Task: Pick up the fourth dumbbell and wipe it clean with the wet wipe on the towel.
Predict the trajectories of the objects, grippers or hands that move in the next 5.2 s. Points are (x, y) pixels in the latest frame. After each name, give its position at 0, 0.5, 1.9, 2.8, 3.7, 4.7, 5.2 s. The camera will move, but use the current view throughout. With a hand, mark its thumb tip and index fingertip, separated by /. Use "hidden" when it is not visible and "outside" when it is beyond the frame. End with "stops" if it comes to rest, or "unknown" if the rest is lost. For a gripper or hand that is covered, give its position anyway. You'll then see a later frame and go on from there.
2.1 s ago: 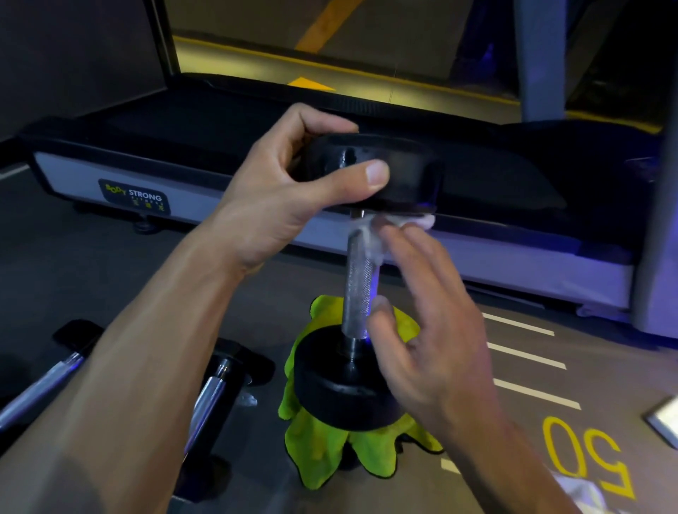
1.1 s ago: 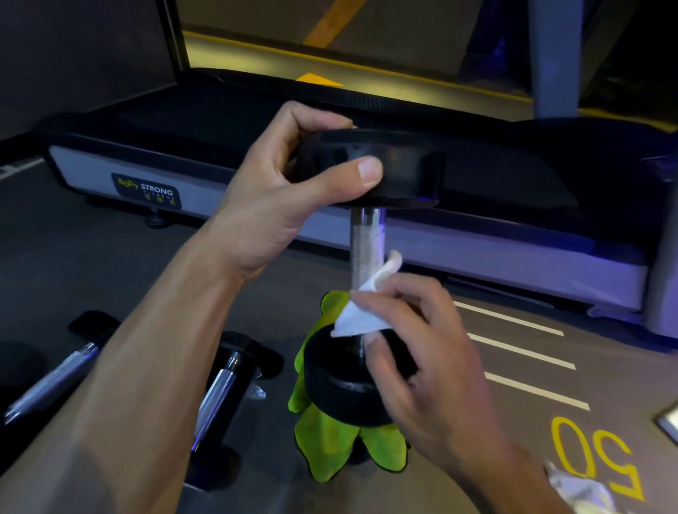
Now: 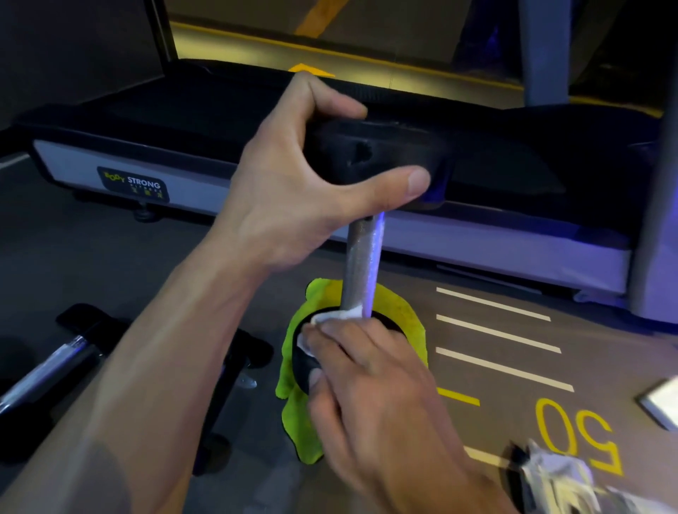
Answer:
black dumbbell with chrome handle: (362, 267) (354, 268) (386, 271) (383, 280) (397, 285) (394, 276) (389, 274)
white wet wipe: (328, 322) (344, 348) (345, 268) (354, 267) (362, 353) (362, 275) (365, 306)
left hand: (422, 172)/(356, 121) (404, 181)/(351, 126) (425, 166)/(380, 122) (419, 152)/(366, 121) (426, 165)/(383, 122) (430, 149)/(431, 127) (431, 150)/(424, 129)
right hand: (315, 371)/(299, 338) (386, 339)/(350, 352) (371, 282)/(365, 282) (371, 286)/(372, 268) (372, 353)/(375, 354) (375, 287)/(382, 287) (374, 310)/(392, 309)

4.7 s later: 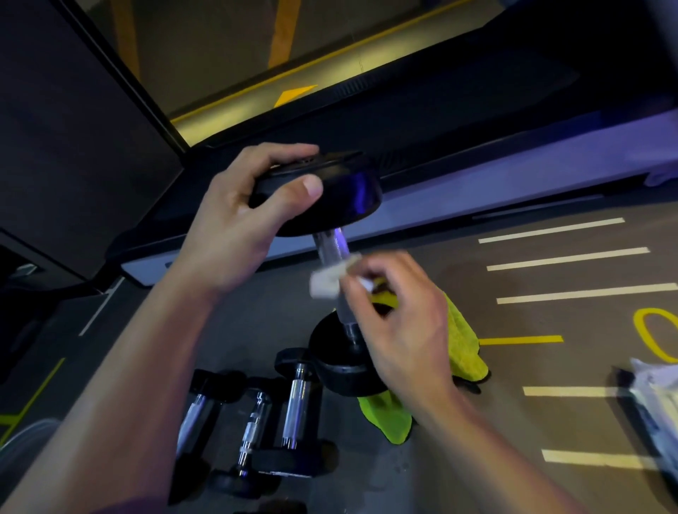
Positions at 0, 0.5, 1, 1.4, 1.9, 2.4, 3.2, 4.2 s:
black dumbbell with chrome handle: (340, 276) (339, 275) (339, 278) (338, 275) (339, 275) (327, 282) (330, 271) (319, 275)
white wet wipe: (335, 279) (350, 301) (359, 287) (332, 281) (346, 322) (348, 328) (340, 314) (342, 327)
left hand: (309, 176)/(319, 149) (311, 176)/(319, 151) (315, 179)/(320, 155) (314, 175)/(319, 155) (324, 189)/(315, 162) (291, 204)/(305, 166) (343, 195)/(312, 161) (311, 196)/(287, 171)
right hand: (351, 283)/(354, 282) (361, 302)/(372, 296) (354, 303)/(360, 290) (340, 295)/(328, 286) (331, 336)/(324, 322) (352, 335)/(354, 340) (345, 313)/(352, 316) (356, 329)/(359, 331)

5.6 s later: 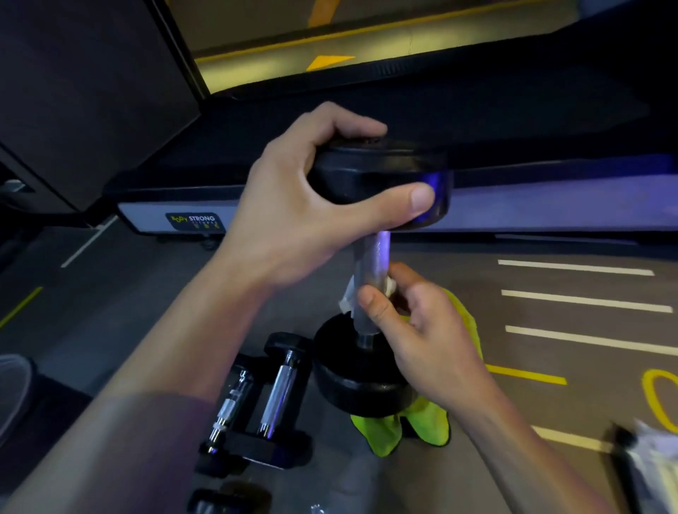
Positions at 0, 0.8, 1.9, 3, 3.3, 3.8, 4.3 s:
black dumbbell with chrome handle: (371, 276) (385, 230) (399, 227) (385, 234) (389, 234) (397, 234) (401, 237)
white wet wipe: (355, 295) (424, 257) (433, 204) (395, 187) (396, 182) (407, 190) (415, 201)
left hand: (418, 190)/(380, 142) (423, 145)/(397, 103) (455, 109)/(418, 93) (425, 115)/(393, 96) (433, 115)/(396, 91) (452, 124)/(411, 95) (467, 125)/(426, 94)
right hand: (359, 286)/(354, 291) (424, 263)/(408, 231) (430, 183)/(414, 192) (376, 190)/(375, 194) (377, 187)/(374, 201) (387, 186)/(388, 187) (399, 199)/(397, 203)

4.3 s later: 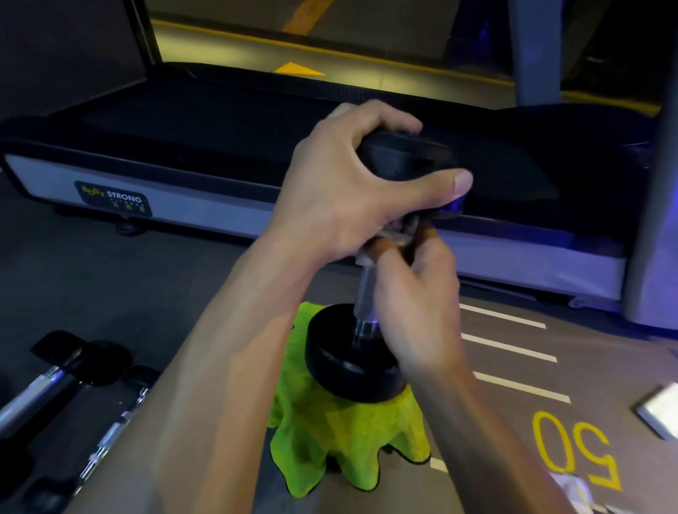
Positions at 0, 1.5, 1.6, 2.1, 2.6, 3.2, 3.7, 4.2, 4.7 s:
black dumbbell with chrome handle: (375, 272) (380, 267) (385, 269) (381, 272) (380, 268) (382, 267) (376, 270) (367, 260) (369, 269)
white wet wipe: (390, 235) (374, 294) (382, 292) (368, 298) (361, 318) (363, 311) (340, 289) (355, 299) (387, 239)
left hand: (465, 176)/(424, 133) (466, 174)/(421, 134) (476, 176)/(431, 133) (471, 179)/(425, 136) (474, 172)/(425, 134) (476, 170)/(424, 134) (467, 172)/(420, 134) (439, 154)/(389, 125) (455, 166)/(407, 128)
right hand: (375, 231)/(371, 233) (348, 291)/(367, 295) (347, 280)/(367, 256) (387, 234)/(356, 276) (360, 320)/(361, 318) (339, 309)/(364, 314) (372, 294)/(349, 287) (369, 315)/(346, 262) (383, 222)/(382, 242)

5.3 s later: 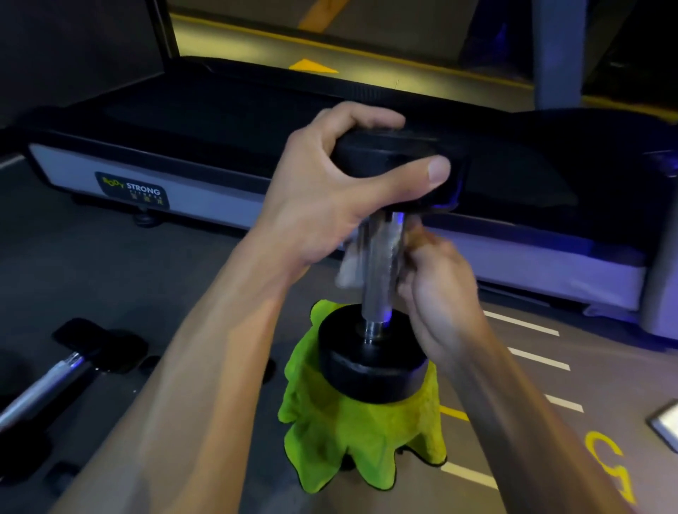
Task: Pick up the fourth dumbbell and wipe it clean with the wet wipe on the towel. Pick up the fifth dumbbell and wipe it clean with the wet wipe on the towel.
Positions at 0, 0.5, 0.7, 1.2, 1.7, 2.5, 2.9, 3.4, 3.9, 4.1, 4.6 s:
black dumbbell with chrome handle: (381, 267) (368, 269) (366, 269) (288, 304) outside outside outside outside stops
black dumbbell with chrome handle: (40, 391) (40, 391) (40, 391) (40, 391) (40, 391) (40, 391) (40, 391) (40, 391) (39, 398) (30, 404) (77, 322)
white wet wipe: (353, 265) (372, 305) (372, 314) (315, 350) outside outside outside (122, 457) (139, 430) (153, 438) (234, 466)
left hand: (439, 167)/(400, 132) (403, 207)/(311, 113) (376, 267)/(363, 247) (282, 289)/(298, 288) outside outside outside (39, 367)/(27, 374) (76, 362)/(67, 372) (61, 369)/(58, 383) (112, 260)/(119, 280)
right hand: (402, 225)/(369, 238) (358, 313)/(359, 293) (358, 330)/(350, 295) (294, 351)/(278, 323) outside outside (101, 501)/(77, 499) (129, 442)/(119, 437) (142, 414)/(139, 409) (156, 425)/(154, 416) (250, 460)/(233, 447)

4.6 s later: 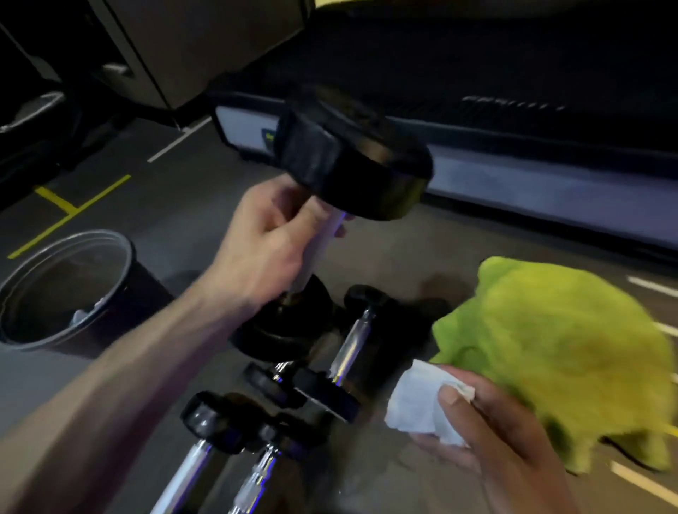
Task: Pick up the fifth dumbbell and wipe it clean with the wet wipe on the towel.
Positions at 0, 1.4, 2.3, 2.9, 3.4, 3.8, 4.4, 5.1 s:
black dumbbell with chrome handle: (316, 244) outside outside outside outside outside outside outside
white wet wipe: (426, 403) outside outside outside outside (663, 347) (664, 331) (664, 312)
left hand: (336, 190)/(343, 209) outside outside outside outside outside outside outside
right hand: (440, 401)/(425, 385) outside outside/(666, 364) outside/(672, 368) (660, 351)/(651, 350) (649, 347)/(632, 335) outside/(670, 271) outside/(677, 303)

